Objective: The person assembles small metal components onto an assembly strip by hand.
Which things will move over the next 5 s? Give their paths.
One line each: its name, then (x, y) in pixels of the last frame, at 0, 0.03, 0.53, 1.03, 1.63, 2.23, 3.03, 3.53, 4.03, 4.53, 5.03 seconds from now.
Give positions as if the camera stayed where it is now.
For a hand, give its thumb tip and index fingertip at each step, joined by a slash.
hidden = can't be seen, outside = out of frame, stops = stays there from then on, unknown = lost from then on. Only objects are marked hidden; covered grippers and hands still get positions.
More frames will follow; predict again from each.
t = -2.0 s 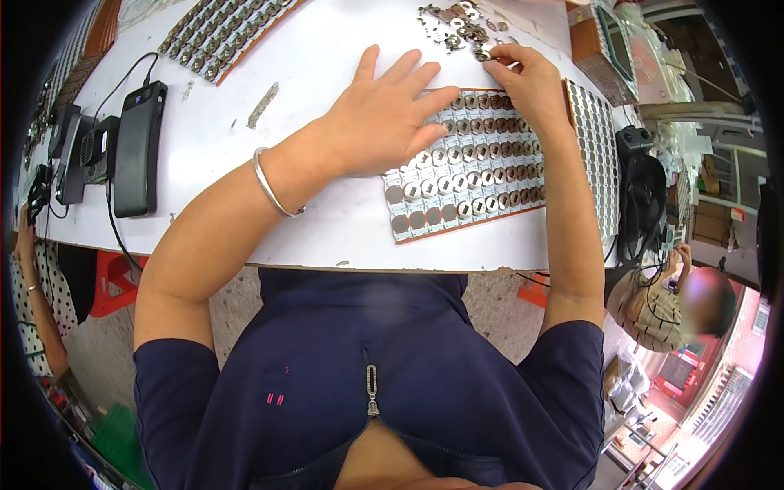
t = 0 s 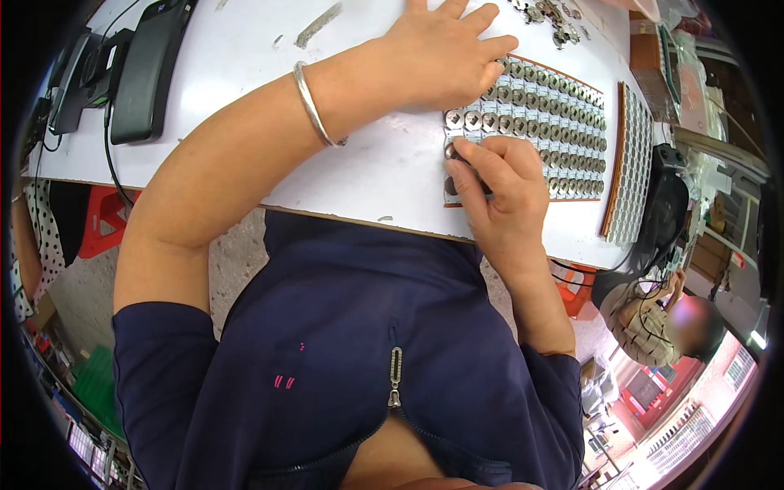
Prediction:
small round metal clip: hidden hidden hidden hidden hidden (537, 56) (515, 38) (498, 34) (496, 36) (508, 19) (497, 26)
right hand: (451, 167)/(464, 148) (451, 168)/(463, 147) (554, 52)/(557, 40) (577, 43)/(567, 37) (515, 80)/(512, 67) (562, 63)/(560, 48) (527, 39)/(519, 35) (514, 36)/(500, 33) (513, 32)/(498, 35) (515, 21)/(509, 24) (511, 30)/(496, 27)

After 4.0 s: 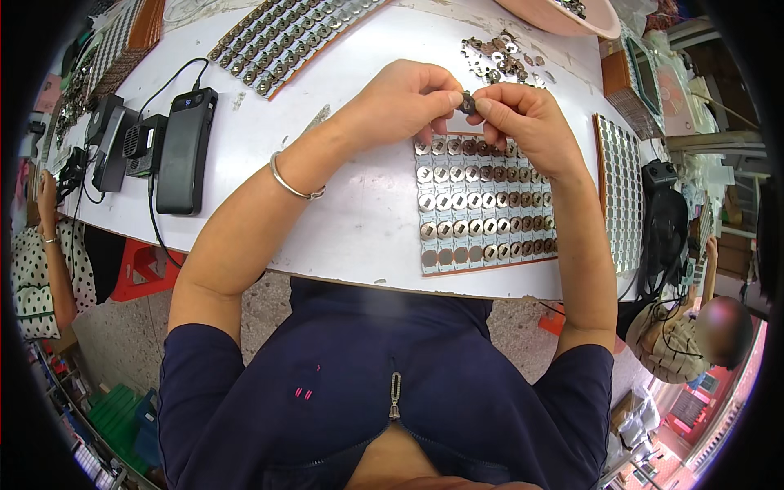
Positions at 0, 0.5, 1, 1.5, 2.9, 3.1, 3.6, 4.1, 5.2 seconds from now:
small round metal clip: (468, 104) (479, 83) (466, 95) (472, 87) (524, 186) (496, 209) (498, 244) (479, 252) (479, 251)
left hand: (458, 100)/(458, 111) (450, 81)/(450, 70) (464, 91)/(470, 83) (460, 84)/(463, 82) (448, 139)/(457, 120) (456, 162)/(463, 135) (484, 206)/(511, 187) stops
right hand: (476, 101)/(466, 104) (481, 86)/(478, 89) (474, 99)/(463, 98) (469, 104)/(466, 91) (524, 196)/(520, 183) (501, 210)/(497, 199) (500, 245)/(498, 236) (488, 258)/(488, 251) (478, 263)/(485, 246)

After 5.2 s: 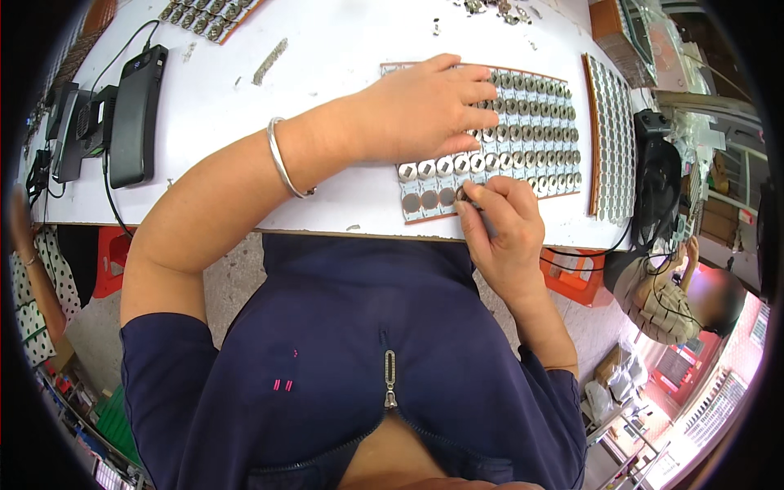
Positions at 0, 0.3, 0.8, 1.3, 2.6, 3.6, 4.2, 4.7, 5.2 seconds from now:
small round metal clip: (436, 27) (436, 27) (427, 26) (501, 110) (445, 190) (440, 190) (445, 186) stops
small round metal clip: hidden hidden hidden hidden hidden hidden (529, 46) (529, 40) (549, 44)
right hand: (463, 206)/(470, 186) (493, 158)/(497, 134) (431, 23)/(432, 18) (516, 116)/(499, 111) (456, 189)/(457, 178) (440, 202)/(450, 192) (536, 45)/(527, 39) (530, 45)/(529, 38) (551, 47)/(547, 37)

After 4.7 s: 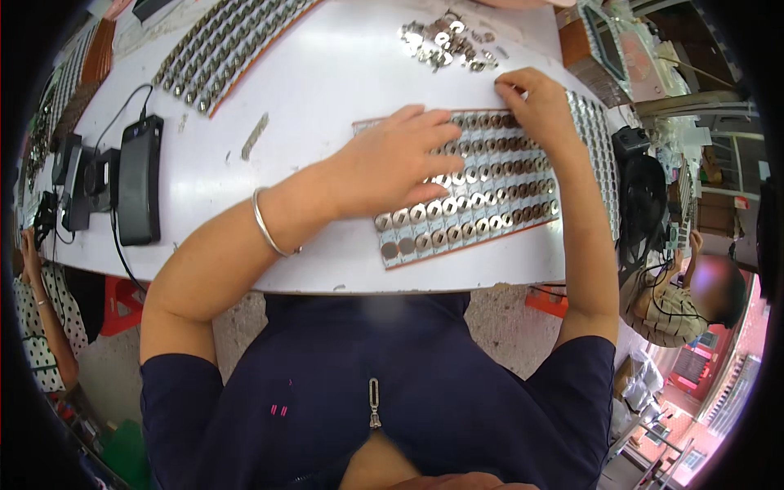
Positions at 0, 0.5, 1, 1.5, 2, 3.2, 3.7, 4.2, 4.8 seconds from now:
small round metal clip: (499, 83) (516, 87) (409, 241) (407, 243) (410, 240) (403, 245) stops
small round metal clip: hidden hidden hidden hidden hidden (499, 60) (427, 214) (403, 243) (403, 242)
left hand: (436, 193)/(458, 166) (442, 190)/(459, 168) (445, 184)/(461, 159) (444, 185)/(461, 160) (445, 182)/(459, 158) (439, 201)/(455, 174) (443, 176)/(459, 151) (459, 186)/(472, 150) (460, 182)/(473, 150)
right hand: (501, 87)/(500, 80) (519, 89)/(515, 78) (428, 241)/(425, 232) (423, 244)/(422, 228) (418, 252)/(420, 234) (503, 56)/(504, 59) (438, 226)/(431, 222) (411, 245)/(411, 245) (403, 244)/(402, 237)

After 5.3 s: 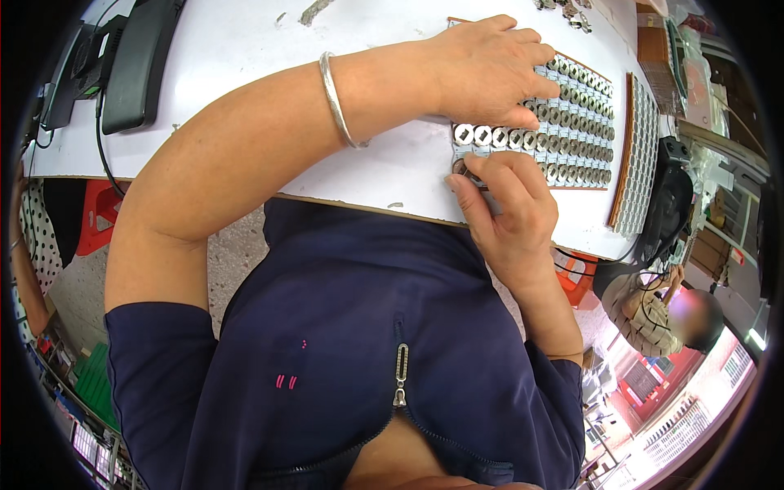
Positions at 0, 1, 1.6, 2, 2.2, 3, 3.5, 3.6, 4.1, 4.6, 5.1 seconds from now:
assembly sheet filled with metal clips: (534, 108) (534, 108) (529, 113) (601, 120) (705, 192) (664, 5) outside outside outside stops
assembly sheet with bare round pads: (638, 154) (638, 154) (638, 154) (638, 154) (638, 154) (638, 154) (638, 154) (638, 154) (638, 154) (627, 158) (650, 137)
left hand: (533, 123)/(548, 95) (518, 116)/(546, 87) (501, 115)/(543, 82) (529, 90)/(570, 19) unknown
right hand: (454, 182)/(468, 163) (554, 163)/(568, 145) (605, 133)/(611, 128) (665, 161)/(651, 143) (694, 303)/(716, 275) unknown

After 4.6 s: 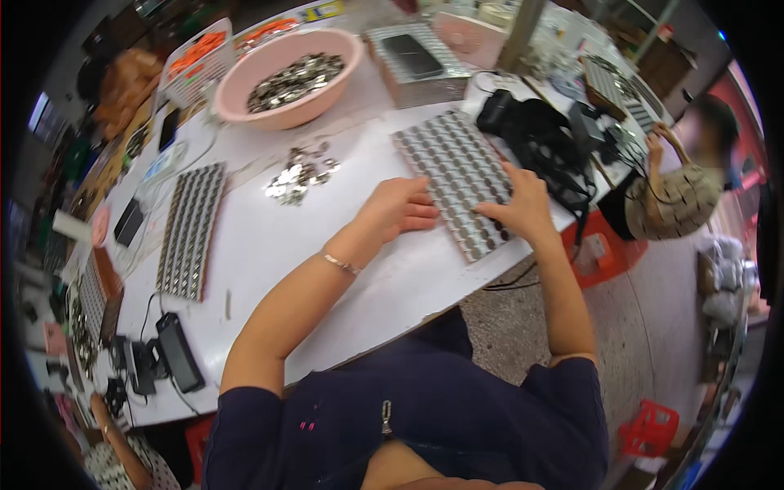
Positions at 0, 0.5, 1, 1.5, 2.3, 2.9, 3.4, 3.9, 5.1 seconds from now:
assembly sheet with bare round pads: (456, 181) (423, 166) (308, 294) (318, 297) (329, 299) stops
pink plastic bowl of metal clips: (289, 80) (289, 80) (289, 80) (289, 80) (278, 87) (301, 78) (301, 78) (268, 87) (275, 95)
handful of metal clips: hidden hidden hidden hidden hidden hidden (318, 94) (326, 61) (334, 176)
left hand: (422, 175)/(424, 190) (376, 160)/(373, 167) (269, 258)/(266, 261) (358, 295)/(342, 249) (367, 300)/(352, 251) (374, 308)/(361, 260) (373, 306)/(360, 259) (374, 312)/(364, 264) (326, 219)/(312, 187)
right hand: (477, 207)/(503, 166) (486, 188)/(497, 169) (448, 211)/(450, 192) (297, 185)/(298, 153) (300, 124)/(307, 128) (286, 108)/(295, 74) (301, 104)/(303, 91) (301, 65)/(307, 66) (412, 170)/(410, 166)

